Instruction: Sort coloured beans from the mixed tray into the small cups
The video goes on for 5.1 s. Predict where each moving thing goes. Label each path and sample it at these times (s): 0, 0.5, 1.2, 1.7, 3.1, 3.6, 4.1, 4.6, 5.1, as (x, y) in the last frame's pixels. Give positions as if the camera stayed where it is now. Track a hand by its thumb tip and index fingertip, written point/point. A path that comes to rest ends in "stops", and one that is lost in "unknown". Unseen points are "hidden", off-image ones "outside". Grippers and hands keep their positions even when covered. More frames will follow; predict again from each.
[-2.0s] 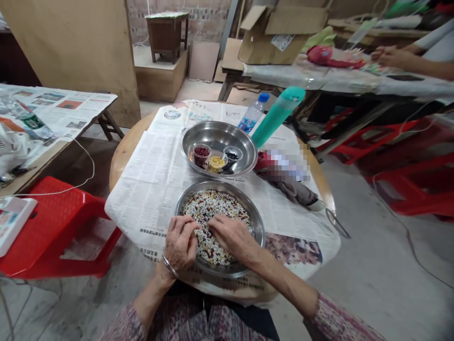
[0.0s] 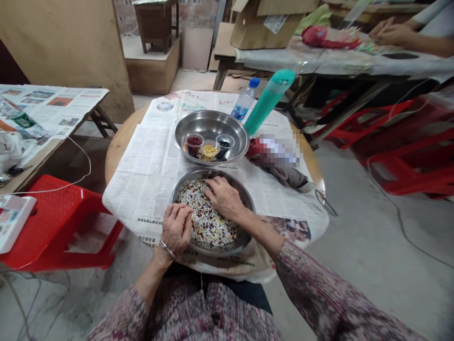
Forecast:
left hand: (189, 215)/(195, 213) (189, 215)/(191, 207) (190, 216)/(193, 208) (187, 215)/(190, 205) (189, 215)/(192, 206) (187, 215)/(190, 204) (189, 215)/(192, 206) (189, 214)/(194, 207) (193, 218)/(199, 218)
right hand: (205, 189)/(202, 182) (218, 201)/(211, 199) (207, 218)/(200, 220) (192, 217)/(185, 219) (209, 194)/(203, 189) (202, 223)/(199, 221) (209, 221)/(201, 218) (214, 195)/(208, 190) (219, 208)/(214, 208)

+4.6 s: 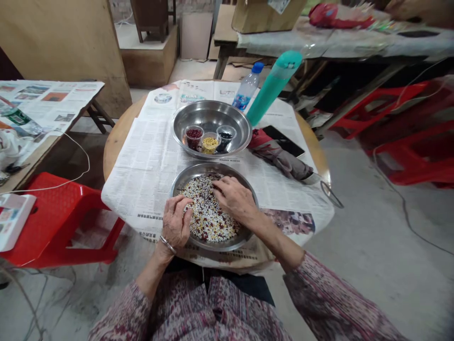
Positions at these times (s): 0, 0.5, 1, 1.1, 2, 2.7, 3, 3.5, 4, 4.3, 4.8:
black bean: hidden (218, 198) (226, 133) (225, 133) hidden hidden hidden hidden hidden hidden hidden
left hand: (189, 209)/(194, 202) (194, 213)/(199, 213) (193, 213)/(198, 213) (193, 213)/(199, 213) (190, 211)/(196, 207) (191, 212)/(193, 203) (200, 231)/(198, 206) (207, 196)/(212, 190) (223, 207)/(223, 186) (218, 227)/(221, 225) (212, 205)/(217, 197)
right hand: (214, 190)/(208, 184) (220, 202)/(215, 203) (227, 132)/(225, 132) (225, 134)/(223, 133) (200, 228)/(199, 232) (204, 206)/(197, 206) (227, 221)/(226, 206) (217, 191)/(209, 186) (238, 218)/(227, 212) (243, 219)/(234, 215) (242, 218)/(234, 215)

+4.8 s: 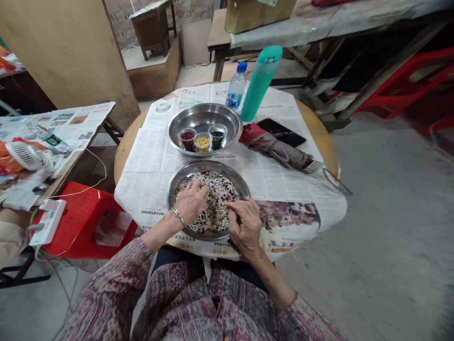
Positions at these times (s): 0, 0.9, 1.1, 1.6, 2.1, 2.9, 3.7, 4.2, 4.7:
left hand: (206, 199)/(210, 192) (201, 214)/(199, 193) (212, 202)/(220, 202) (231, 207)/(231, 186) (194, 203)/(196, 198) (201, 193)/(206, 197) (217, 190)/(228, 190) (203, 196)/(206, 194) (181, 209)/(186, 212)
right hand: (232, 210)/(224, 206) (233, 209)/(227, 204) (233, 209)/(227, 205) (236, 208)/(230, 203) (235, 208)/(230, 203) (232, 208)/(228, 210) (232, 209)/(228, 210) (233, 209)/(228, 210) (217, 215)/(217, 213)

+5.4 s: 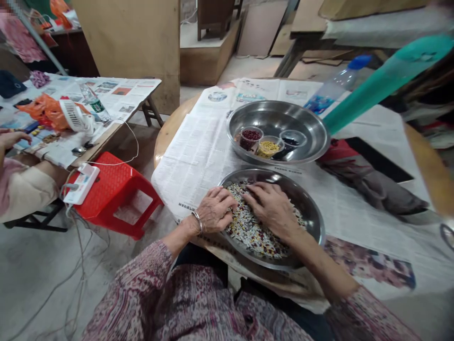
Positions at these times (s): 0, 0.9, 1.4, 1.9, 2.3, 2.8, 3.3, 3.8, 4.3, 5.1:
red bean: hidden hidden hidden hidden (249, 197) (250, 129) (249, 130) hidden hidden hidden
left hand: (231, 213)/(235, 209) (240, 213)/(231, 216) (239, 213)/(235, 208) (240, 212)/(231, 214) (239, 211)/(231, 215) (239, 211)/(232, 215) (240, 211)/(234, 215) (236, 207)/(233, 208) (235, 208)/(234, 200) (238, 227)/(251, 189)
right hand: (246, 197)/(243, 188) (245, 234)/(237, 230) (241, 232)/(232, 233) (260, 218)/(254, 216) (253, 196)/(247, 199) (252, 130)/(249, 130) (249, 128)/(248, 131) (241, 228)/(238, 232) (228, 206)/(225, 200) (278, 228)/(280, 215)

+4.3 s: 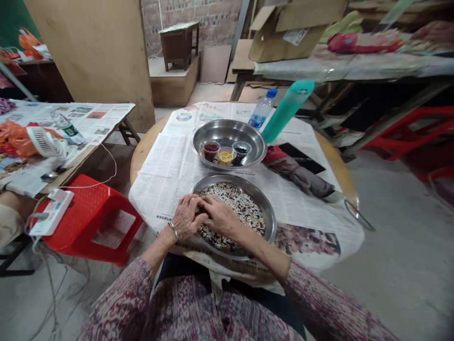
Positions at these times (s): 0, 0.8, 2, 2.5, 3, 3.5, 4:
left hand: (206, 213)/(204, 206) (212, 230)/(218, 194) (223, 205)/(229, 205) (228, 229)/(241, 225) (235, 222)/(241, 200) (239, 244)/(246, 239) (220, 224)/(216, 205)
right hand: (201, 213)/(198, 207) (243, 225)/(243, 213) (255, 226)/(247, 224) (258, 227)/(251, 225) (261, 226)/(253, 223) (262, 227)/(255, 222) (263, 226)/(257, 220)

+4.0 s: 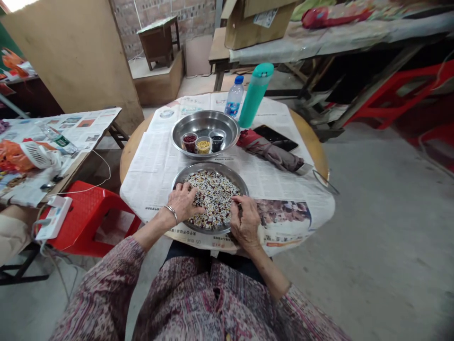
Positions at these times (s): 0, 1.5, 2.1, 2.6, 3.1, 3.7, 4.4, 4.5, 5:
left hand: (201, 208)/(197, 193) (230, 210)/(229, 190) (187, 207)/(189, 209) (186, 210)/(188, 216) (181, 208)/(185, 207) (180, 216)/(187, 210) (183, 213)/(185, 207) stops
right hand: (234, 204)/(230, 199) (235, 204)/(231, 199) (227, 207)/(222, 206) (211, 195)/(201, 191) (196, 205)/(191, 204) (201, 217)/(196, 218) (182, 198)/(182, 188) (181, 206)/(180, 200) (218, 192)/(216, 190)

